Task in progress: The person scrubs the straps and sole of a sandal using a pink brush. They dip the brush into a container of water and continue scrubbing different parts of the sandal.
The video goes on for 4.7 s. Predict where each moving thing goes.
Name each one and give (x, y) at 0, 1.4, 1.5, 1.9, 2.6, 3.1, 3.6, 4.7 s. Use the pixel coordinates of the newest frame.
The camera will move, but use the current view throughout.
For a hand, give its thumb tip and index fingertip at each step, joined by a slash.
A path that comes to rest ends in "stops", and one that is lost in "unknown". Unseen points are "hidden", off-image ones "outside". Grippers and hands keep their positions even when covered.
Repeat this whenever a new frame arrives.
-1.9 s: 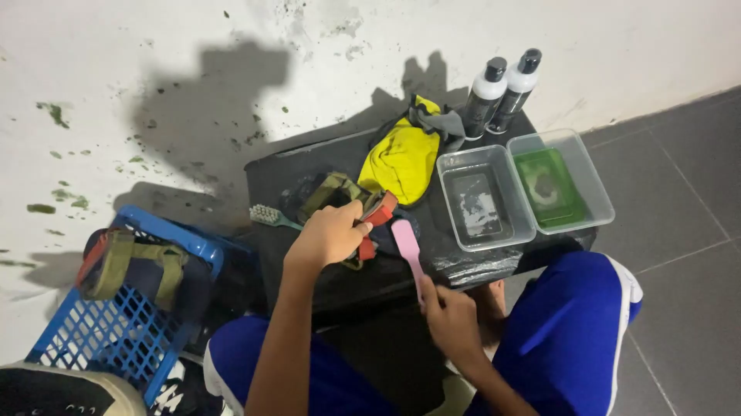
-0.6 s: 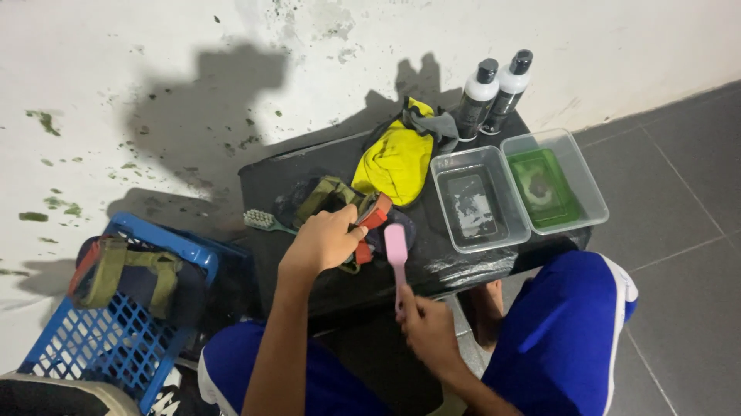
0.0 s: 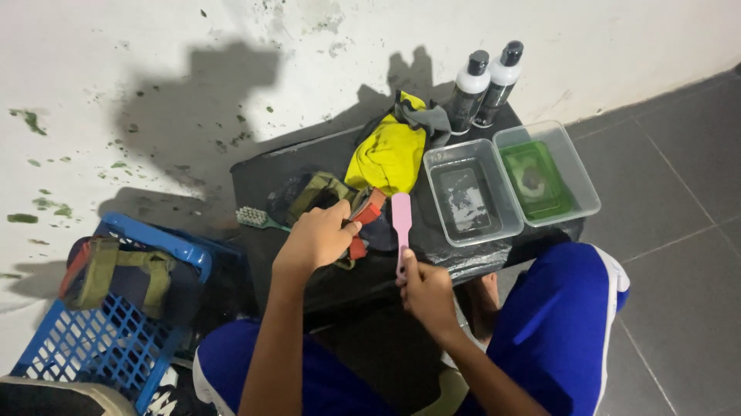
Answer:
pink brush: (403, 233) (401, 256) (394, 267) (385, 268) (406, 237) (388, 239) (386, 242) (398, 254)
right hand: (406, 254)/(400, 291) (404, 282)/(401, 318) (395, 295)/(394, 332) (388, 297)/(389, 332) (408, 261)/(410, 298) (401, 250)/(411, 280) (398, 253)/(409, 283) (411, 268)/(417, 303)

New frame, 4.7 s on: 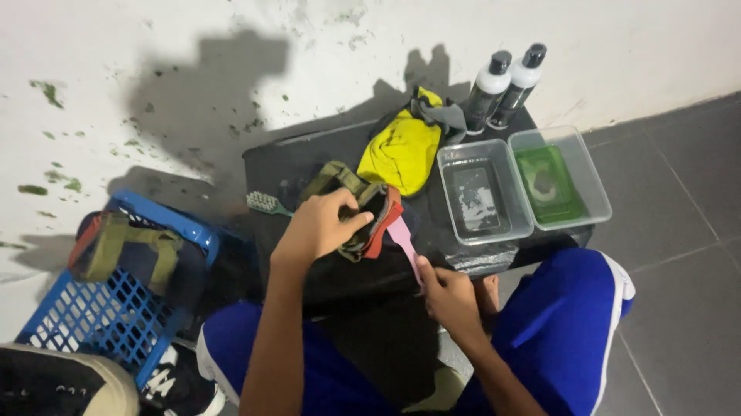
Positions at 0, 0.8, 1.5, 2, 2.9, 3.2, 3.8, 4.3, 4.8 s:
pink brush: (408, 248) (428, 268) (379, 260) (374, 256) (396, 238) (393, 244) (393, 249) (397, 238) (393, 225)
left hand: (366, 221)/(351, 215) (362, 249)/(336, 200) (361, 265)/(336, 203) (353, 261)/(340, 214) (371, 251)/(351, 228) (375, 251)/(351, 230) (382, 254)/(350, 228) (373, 255)/(352, 227) (373, 256)/(349, 222)
right hand: (420, 263)/(425, 298) (443, 293)/(435, 285) (388, 288)/(381, 271) (369, 288)/(373, 254) (393, 271)/(402, 235) (396, 281)/(401, 241) (393, 293)/(399, 251) (401, 275)/(406, 236) (399, 264)/(394, 222)

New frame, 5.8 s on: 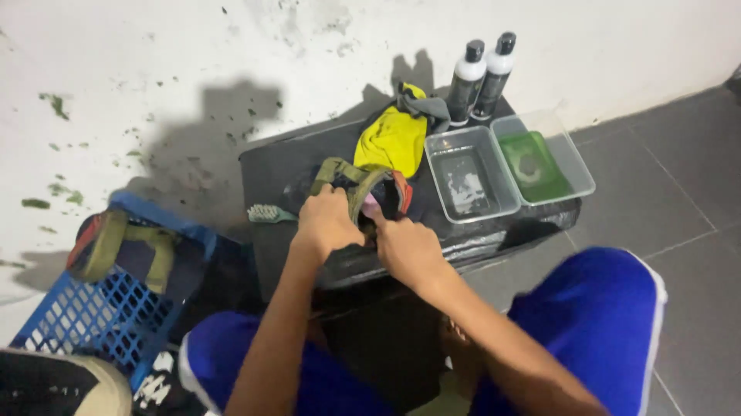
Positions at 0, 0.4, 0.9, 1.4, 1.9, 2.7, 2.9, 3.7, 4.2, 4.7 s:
pink brush: (374, 211) (373, 203) (365, 204) (371, 197) (365, 210) (376, 196) (371, 200) (362, 210) (373, 193) (362, 214)
olive-strapped sandal with orange heel strap: (360, 191) (361, 192) (349, 194) stops
right hand: (380, 234)/(370, 211) (386, 217)/(387, 210) (380, 224)/(369, 210) (390, 213)/(378, 191) (380, 232)/(367, 200) (389, 221)/(374, 190) (386, 221)/(373, 203) (376, 231)/(365, 214) (390, 205)/(383, 199) (382, 231)/(373, 222)

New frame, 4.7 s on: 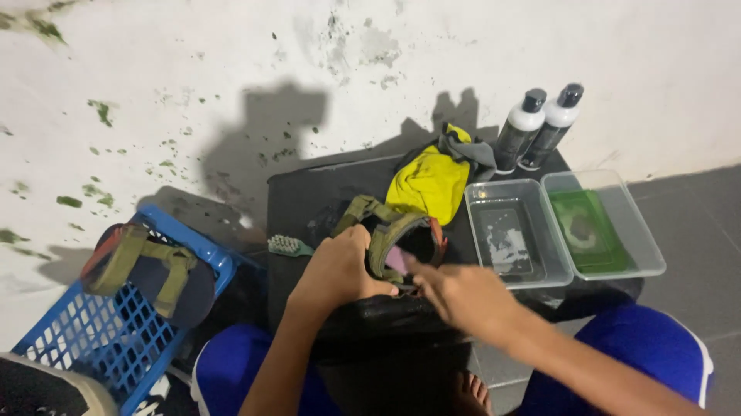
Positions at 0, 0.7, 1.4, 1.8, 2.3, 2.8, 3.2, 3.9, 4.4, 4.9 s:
pink brush: (402, 263) (410, 245) (415, 237) (409, 240) (399, 257) (410, 240) (405, 255) (515, 204) (426, 245) (426, 239)
left hand: (386, 292)/(364, 255) (394, 294)/(364, 250) (393, 295)/(363, 248) (391, 289)/(365, 252) (393, 290)/(364, 250) (391, 289)/(365, 251) (392, 297)/(361, 248) (388, 253)/(360, 244) (389, 262)/(360, 259) (387, 269)/(360, 259)
right hand: (423, 285)/(412, 272) (430, 266)/(417, 231) (426, 261)/(421, 228) (422, 261)/(414, 236) (411, 279)/(406, 263) (426, 266)/(415, 244) (422, 277)/(414, 247) (529, 220)/(524, 207) (452, 262)/(437, 253) (442, 258)/(431, 242)

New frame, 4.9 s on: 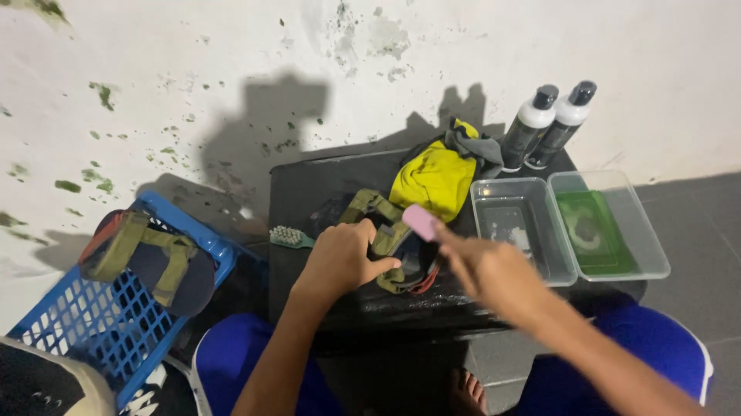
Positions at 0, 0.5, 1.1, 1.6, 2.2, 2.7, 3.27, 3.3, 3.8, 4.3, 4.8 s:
pink brush: (432, 231) (422, 231) (418, 237) (433, 223) (430, 213) (419, 230) (422, 233) (425, 228) (421, 236) (424, 231) (433, 225)
right hand: (448, 251)/(437, 235) (442, 248)/(439, 241) (435, 255)/(424, 246) (450, 242)/(440, 233) (444, 229)/(438, 221) (439, 244)/(426, 238) (443, 246)/(431, 237) (444, 244)/(432, 236) (438, 258)/(430, 246) (444, 253)/(438, 243) (447, 240)/(436, 227)

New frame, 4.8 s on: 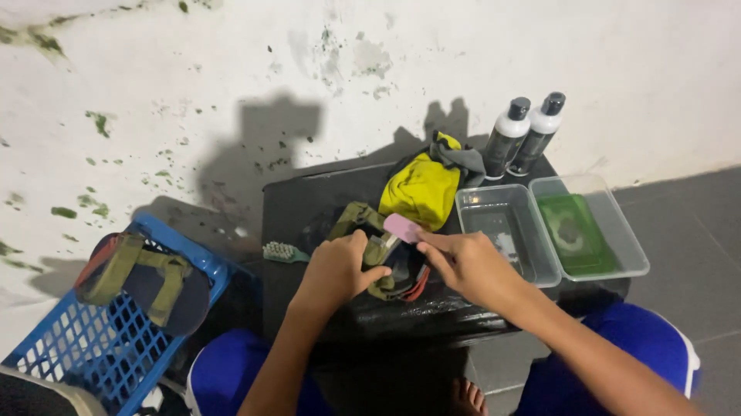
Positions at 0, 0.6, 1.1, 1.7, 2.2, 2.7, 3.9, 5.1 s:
pink brush: (415, 235) (407, 237) (478, 198) (469, 221) (420, 249) (421, 229) (484, 223) (415, 265)
left hand: (384, 272)/(358, 258) (385, 271)/(361, 255) (383, 266)/(359, 256) (388, 270)/(374, 231) (376, 240)/(371, 227) (374, 236)/(370, 224) (372, 241)/(377, 230) (374, 242)/(372, 231)
right hand: (428, 248)/(417, 236) (420, 254)/(414, 245) (492, 213)/(483, 199) (480, 237)/(475, 209) (434, 266)/(420, 248) (437, 245)/(426, 229) (499, 237)/(494, 215) (433, 278)/(413, 254)

